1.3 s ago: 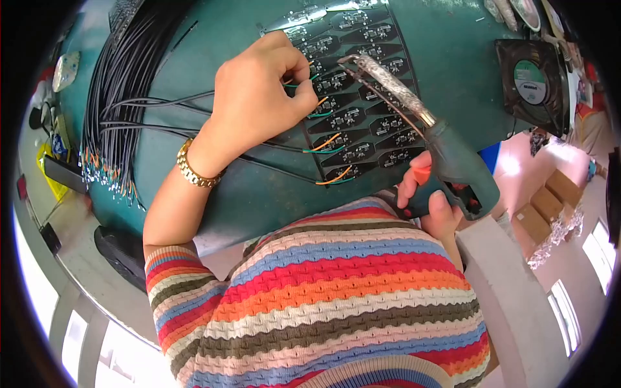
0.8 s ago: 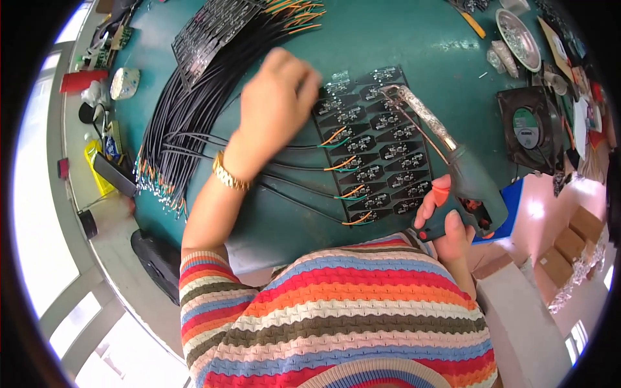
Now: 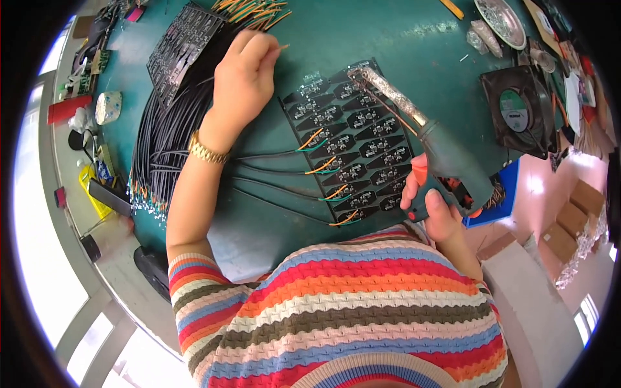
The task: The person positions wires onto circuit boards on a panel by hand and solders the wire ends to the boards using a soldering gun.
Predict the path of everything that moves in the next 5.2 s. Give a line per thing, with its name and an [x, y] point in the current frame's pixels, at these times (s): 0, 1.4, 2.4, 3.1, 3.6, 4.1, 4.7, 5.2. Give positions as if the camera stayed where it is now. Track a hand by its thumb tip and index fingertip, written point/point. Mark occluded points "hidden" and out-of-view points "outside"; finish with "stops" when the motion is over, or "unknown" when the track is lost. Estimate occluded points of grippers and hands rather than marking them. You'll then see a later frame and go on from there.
green soldering gun: [439, 144] [408, 156] [405, 142] [385, 147] [386, 146] [403, 149] [453, 172] [470, 198]
black cable with orange and green leads: [202, 81] [223, 120] [223, 120] [223, 120] [223, 121] [217, 121] [254, 130] [254, 130]
left hand: [274, 48]/[272, 46] [306, 111]/[299, 115] [303, 105]/[294, 107] [298, 106]/[288, 106] [298, 105]/[288, 105] [300, 105]/[289, 103] [262, 34]/[249, 33] [382, 219]/[389, 215]
right hand: [427, 192]/[414, 156] [398, 206]/[395, 190] [391, 201]/[386, 185] [379, 204]/[379, 193] [383, 200]/[382, 187] [389, 202]/[386, 174] [432, 215]/[430, 180] [445, 237]/[448, 198]

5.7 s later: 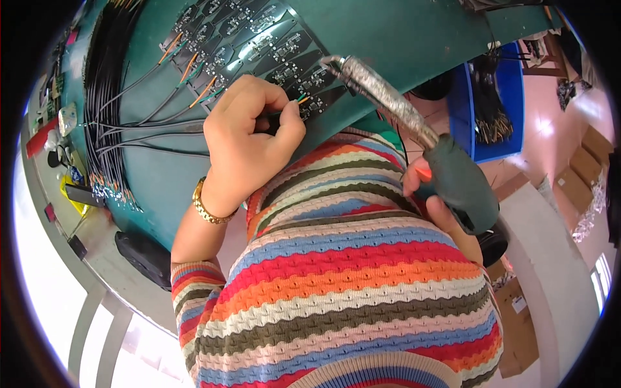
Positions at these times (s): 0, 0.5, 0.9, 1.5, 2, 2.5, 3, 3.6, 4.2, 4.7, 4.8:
green soldering gun: [444, 158] [428, 166] [429, 169] [441, 183] [433, 180] [480, 156] [453, 134] [449, 137] [400, 130] stops
black cable with orange and green leads: [194, 132] [202, 134] [202, 134] [205, 136] [208, 130] [171, 129] [178, 139] stops
black cable with orange and green leads: hidden hidden hidden hidden hidden hidden [115, 77] [140, 98] [169, 104] stops
left hand: [291, 104]/[281, 106] [297, 107]/[288, 111] [298, 106]/[289, 110] [300, 108]/[293, 109] [309, 120]/[300, 119] [315, 114]/[305, 112] outside [232, 50]/[230, 47] [269, 75]/[260, 77] stops
right hand: [427, 209]/[412, 153] [414, 214]/[408, 189] [414, 221]/[409, 180] [428, 222]/[417, 209] [421, 219]/[412, 211] [461, 209]/[446, 153] [440, 187]/[427, 143] [429, 183]/[418, 137] [390, 189]/[382, 144] [390, 183]/[388, 157] [389, 182]/[387, 157]

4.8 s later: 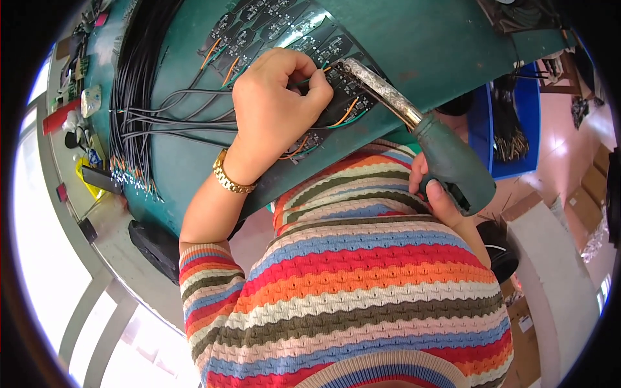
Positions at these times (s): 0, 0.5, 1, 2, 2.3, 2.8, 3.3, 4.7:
green soldering gun: [435, 137] [457, 148] [448, 153] [461, 148] [459, 151] [447, 155] [442, 163] [481, 125]
black cable with orange and green leads: [215, 91] [217, 92] [223, 97] [224, 92] [214, 95] [218, 100] [226, 103] [204, 125]
left hand: [317, 74]/[309, 75] [315, 74]/[308, 74] [326, 85]/[321, 84] [325, 89]/[319, 86] [327, 90]/[321, 89] [327, 103]/[321, 100] [324, 102]/[318, 102] outside
right hand: [422, 188]/[420, 165] [442, 207]/[429, 155] [436, 213]/[422, 161] [444, 199]/[430, 152] [443, 199]/[426, 160] [437, 198]/[430, 191] [434, 220]/[423, 187] [469, 168]/[455, 127]

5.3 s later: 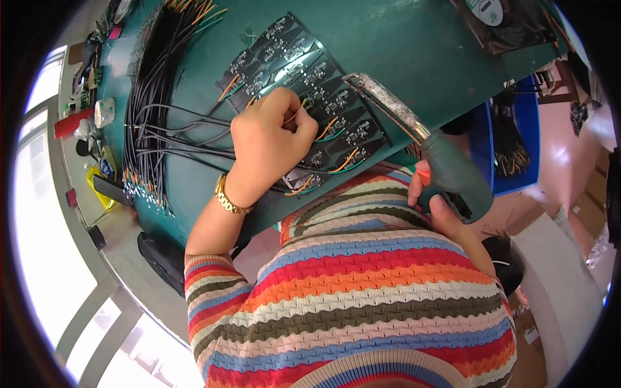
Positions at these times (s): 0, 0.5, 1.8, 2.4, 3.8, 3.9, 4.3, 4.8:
green soldering gun: [439, 151] [433, 161] [446, 154] [416, 151] [433, 138] [428, 133] [418, 117] [396, 118]
black cable with orange and green leads: hidden hidden hidden hidden [182, 120] [204, 119] [205, 100] [206, 99]
left hand: [298, 111]/[294, 111] [315, 107]/[307, 109] [311, 101]/[306, 102] [309, 99]/[300, 101] [275, 106]/[271, 102] [294, 102]/[298, 100] [288, 70]/[281, 72] [288, 72]/[280, 74]
right hand: [432, 200]/[414, 166] [421, 203]/[414, 197] [430, 199]/[418, 167] [407, 201]/[405, 175] [417, 181]/[413, 170] [410, 180]/[407, 171] [404, 169]/[394, 134] [386, 173]/[382, 147]

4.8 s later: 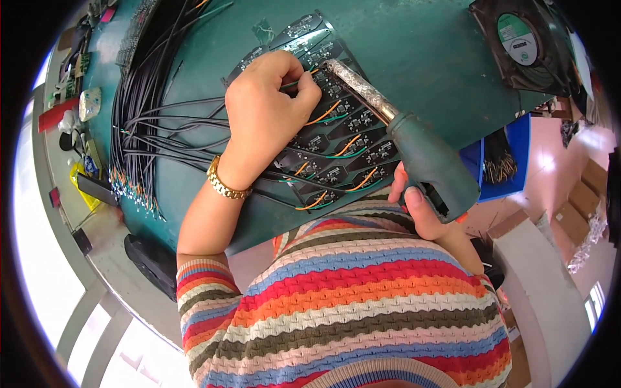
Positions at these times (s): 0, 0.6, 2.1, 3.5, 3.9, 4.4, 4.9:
green soldering gun: [412, 138] [426, 148] [448, 160] [461, 128] [434, 110] [398, 97] [398, 92]
black cable with orange and green leads: [209, 99] [211, 98] [213, 100] [197, 115] stops
black cable with orange and green leads: hidden hidden hidden [171, 96] [193, 102] [199, 104] [202, 102]
left hand: [305, 76]/[296, 78] [307, 76]/[298, 77] [312, 84]/[305, 83] [258, 31]/[259, 29] [288, 50]/[281, 51] [288, 55]/[280, 55] [290, 56]/[280, 58]
right hand: [400, 193]/[395, 163] [407, 204]/[404, 159] [427, 217]/[418, 160] [446, 187]/[432, 138] [414, 173]/[412, 121] [399, 161]/[390, 121] [401, 154]/[393, 120]

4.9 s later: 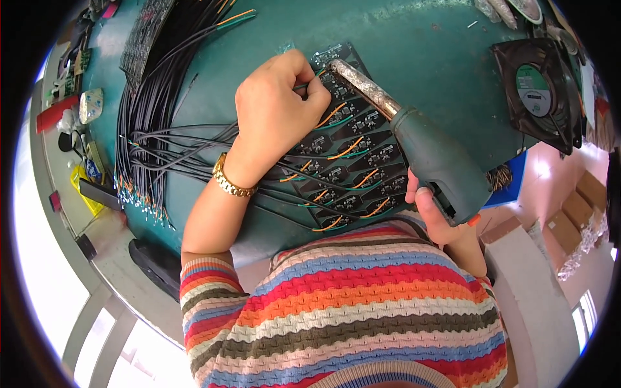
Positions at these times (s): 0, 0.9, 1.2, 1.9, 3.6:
green soldering gun: [417, 134] [438, 143] [426, 149] [420, 149] [455, 156]
right hand: [414, 192]/[410, 160] [417, 202]/[417, 159] [409, 205]/[412, 192] [415, 202]/[411, 184] [426, 203]/[425, 174]

